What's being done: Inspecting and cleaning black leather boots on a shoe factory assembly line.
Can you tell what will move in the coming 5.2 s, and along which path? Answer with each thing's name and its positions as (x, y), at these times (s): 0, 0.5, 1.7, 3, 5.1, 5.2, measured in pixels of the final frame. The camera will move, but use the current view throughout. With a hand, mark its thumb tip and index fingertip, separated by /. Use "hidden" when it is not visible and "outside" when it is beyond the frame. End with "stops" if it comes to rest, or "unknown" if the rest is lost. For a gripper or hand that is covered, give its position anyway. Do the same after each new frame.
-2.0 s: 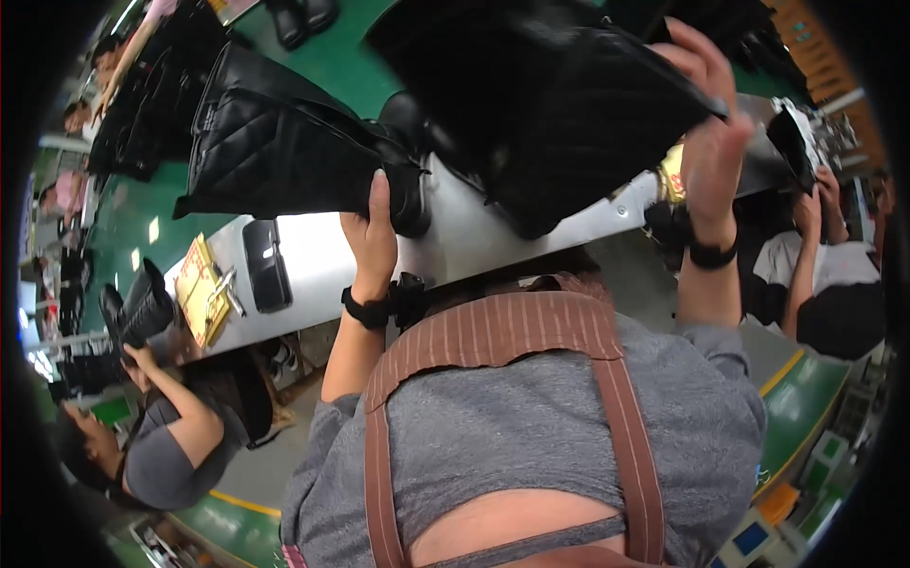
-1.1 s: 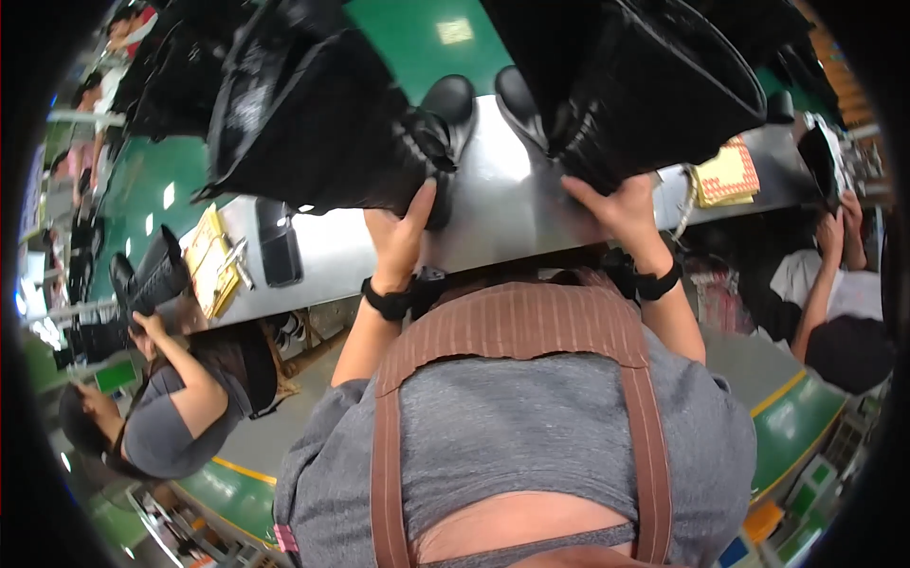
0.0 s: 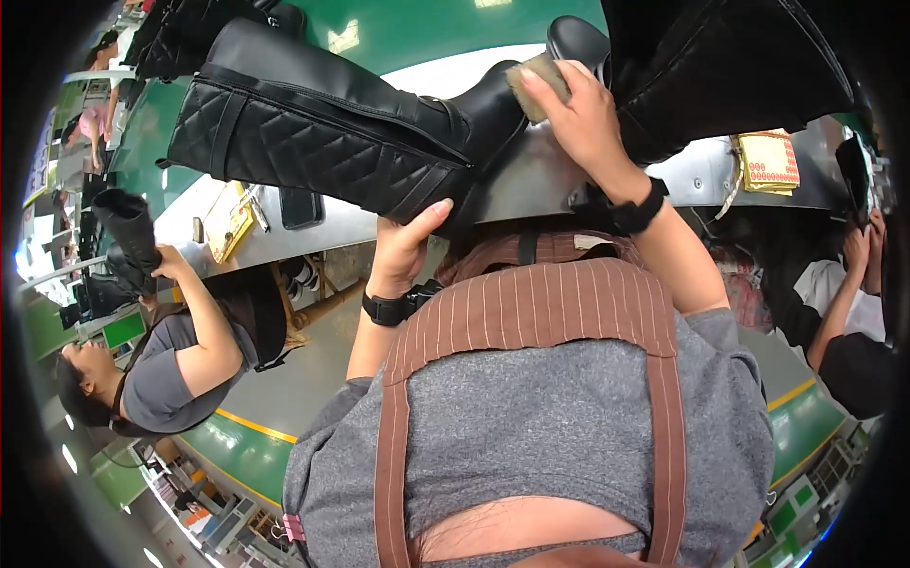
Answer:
black quilted leather boot: (348, 139) (339, 146) (332, 140) (365, 128) (319, 166) (318, 165)
tan cleaning sponge block: (537, 85) (544, 97) (548, 107) (665, 141) stops
left hand: (443, 206)/(430, 167) (457, 213)/(441, 174) (476, 217)/(455, 176) (456, 195)/(440, 159) (435, 243)/(420, 200) (435, 236)/(419, 196)
right hand: (525, 84)/(538, 76) (518, 104)/(527, 94) (526, 110)/(532, 104) (753, 167)/(758, 168) (567, 106)/(593, 89) (583, 108)/(615, 93)

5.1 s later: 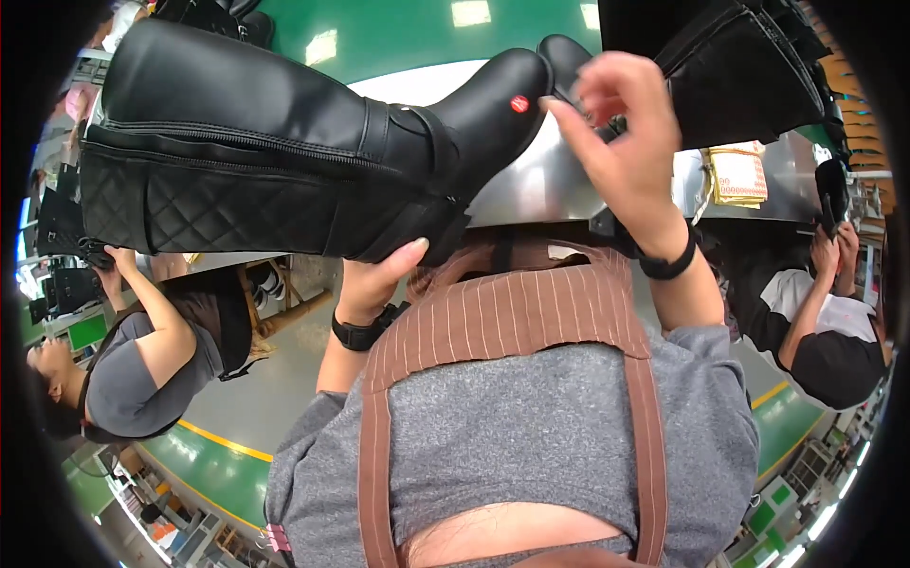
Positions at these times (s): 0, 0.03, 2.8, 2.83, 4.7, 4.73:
black quilted leather boot: (306, 159) (304, 158) hidden hidden outside outside
black quilted leather boot: (704, 78) (704, 78) hidden hidden outside outside
left hand: (417, 243)/(404, 200) (417, 237)/(403, 196) (465, 62)/(477, 65) (463, 73)/(475, 75) (457, 91)/(480, 102) (453, 90)/(477, 101)
right hand: (559, 111)/(586, 96) (575, 114)/(607, 100) (642, 166)/(655, 145) (646, 167)/(660, 144) outside outside

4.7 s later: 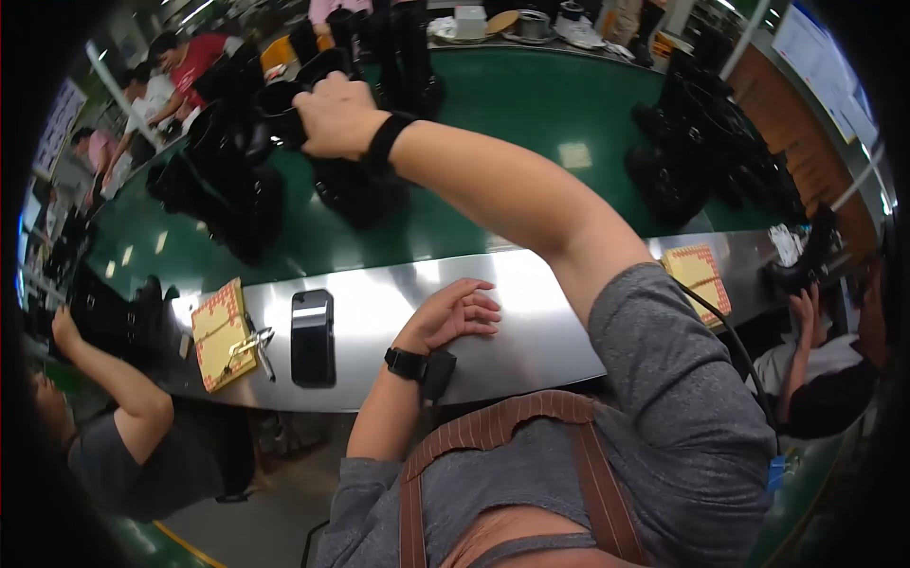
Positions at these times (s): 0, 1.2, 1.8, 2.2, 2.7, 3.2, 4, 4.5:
black quilted leather boot: (358, 159) (380, 134) hidden hidden hidden hidden hidden hidden
black quilted leather boot: (668, 146) (653, 165) (463, 229) (413, 251) (511, 279) (486, 324) (434, 289) (395, 270)
black quilted leather boot: (700, 163) (687, 178) (612, 274) (643, 246) (659, 243) stops
left hand: (472, 281)/(490, 289) (530, 306)/(492, 247) (512, 282)/(501, 275) (459, 304)/(451, 287) (493, 293)/(370, 240) (487, 456)/(514, 400) (434, 286)/(310, 292) (471, 350)/(448, 327)
right hand: (310, 146)/(310, 113) (709, 120)/(720, 101) (559, 377)/(631, 286) (626, 282)/(633, 274) (632, 316)/(672, 297) (490, 292)/(489, 245) (503, 307)/(497, 292) (477, 326)/(486, 344)

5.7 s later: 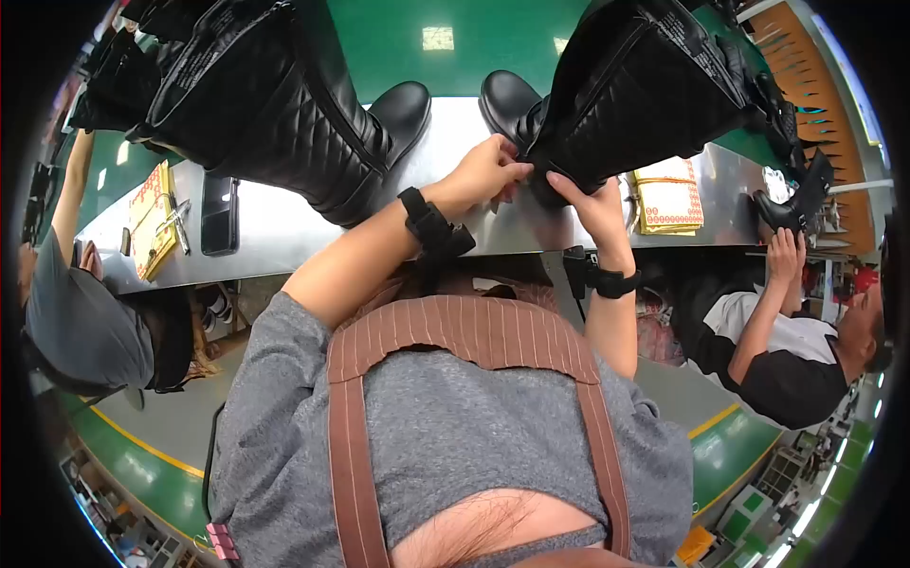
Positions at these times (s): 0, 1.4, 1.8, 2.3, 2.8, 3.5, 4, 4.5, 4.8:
tan cleaning sponge block: (603, 179) (603, 179) hidden hidden hidden (607, 184) (614, 192) (443, 119) (446, 153)
black quilted leather boot: (291, 121) (287, 120) (314, 126) (325, 134) (313, 138) (308, 136) (299, 152) (267, 181) (266, 185)
black quilted leather boot: (619, 99) (600, 107) (571, 101) (553, 105) (570, 87) (588, 99) stops
left hand: (528, 165)/(517, 160) (382, 171)/(380, 140) (366, 148)/(391, 125) (355, 160)/(393, 140) (341, 153)/(388, 130) (337, 173)/(393, 143) (352, 193)/(376, 155) (368, 206)/(369, 173) (370, 204)/(369, 170)
right hand: (550, 177)/(554, 159) (528, 166)/(523, 140) (534, 149)/(500, 127) (532, 154)/(495, 136) (525, 168)/(550, 135) (607, 191)/(612, 186) (609, 194)/(616, 187) (422, 103)/(427, 102) (421, 123)/(424, 127)

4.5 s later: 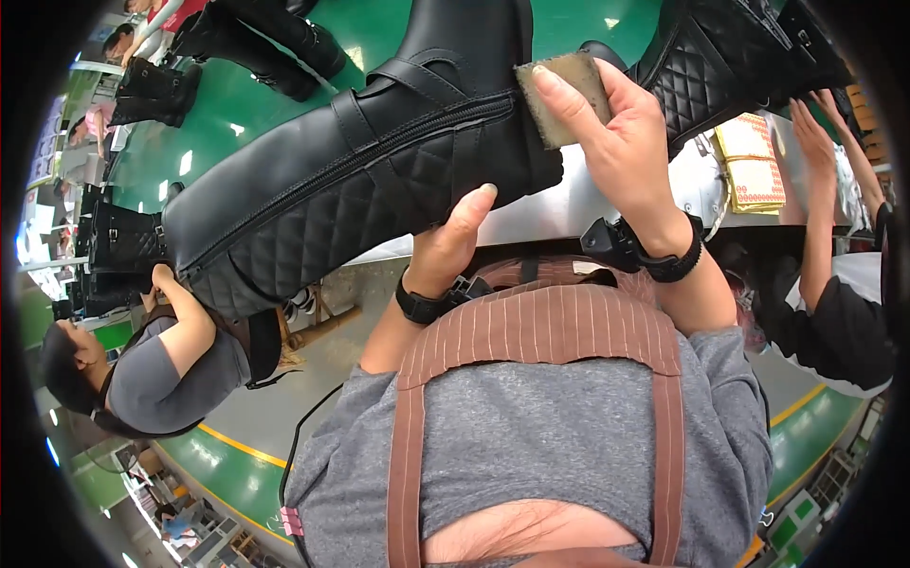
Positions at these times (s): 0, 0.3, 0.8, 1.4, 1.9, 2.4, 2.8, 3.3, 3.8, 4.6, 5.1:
tan cleaning sponge block: (563, 99) (571, 133) (570, 117) (586, 141) (578, 121) (567, 118) (568, 122) (703, 160) hidden hidden hidden
black quilted leather boot: (363, 170) (363, 173) (371, 174) (366, 182) (378, 172) (373, 169) (369, 169) (406, 142) (425, 134) (433, 156) (412, 144)
left hand: (483, 189)/(480, 155) (485, 188)/(480, 153) (487, 188)/(486, 157) (495, 193)/(489, 163) (492, 191)/(483, 155) (486, 189)/(481, 156) (481, 197)/(463, 149) (457, 170)/(475, 142) (436, 191)/(482, 165) (476, 218)/(480, 166) (475, 188)/(474, 142)
right hand: (541, 83)/(539, 82) (541, 104)/(539, 107) (539, 101)/(545, 115) (551, 115)/(560, 124) (550, 112)/(551, 122) (542, 106)/(546, 105) (537, 107)/(543, 107) (711, 149)/(714, 149) (605, 161)/(607, 135) (571, 154)/(577, 137) (578, 172)/(588, 159)

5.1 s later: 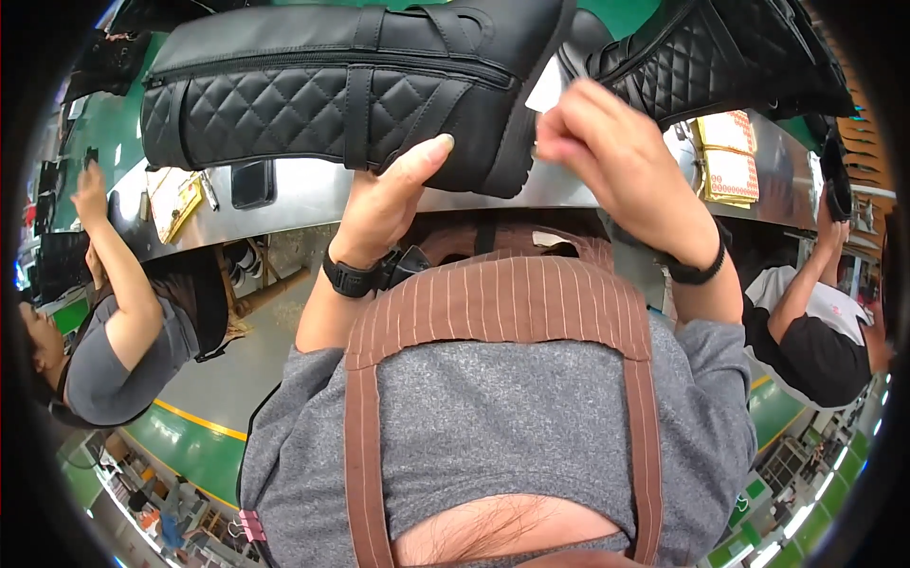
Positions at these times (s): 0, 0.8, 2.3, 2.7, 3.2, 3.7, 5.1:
black quilted leather boot: (363, 97) (351, 94) (470, 151) (449, 134) outside outside outside
black quilted leather boot: (704, 64) (684, 67) (630, 167) (602, 133) outside outside outside
left hand: (431, 148)/(434, 98) (430, 108)/(443, 90) (440, 27)/(456, 2) (402, 1)/outside (411, 1)/outside outside (409, 6)/(471, 4)
right hand: (552, 140)/(564, 127) (598, 121)/(612, 98) (629, 63)/(600, 17) (594, 11)/outside (571, 9)/outside (589, 9)/outside (568, 17)/(520, 9)

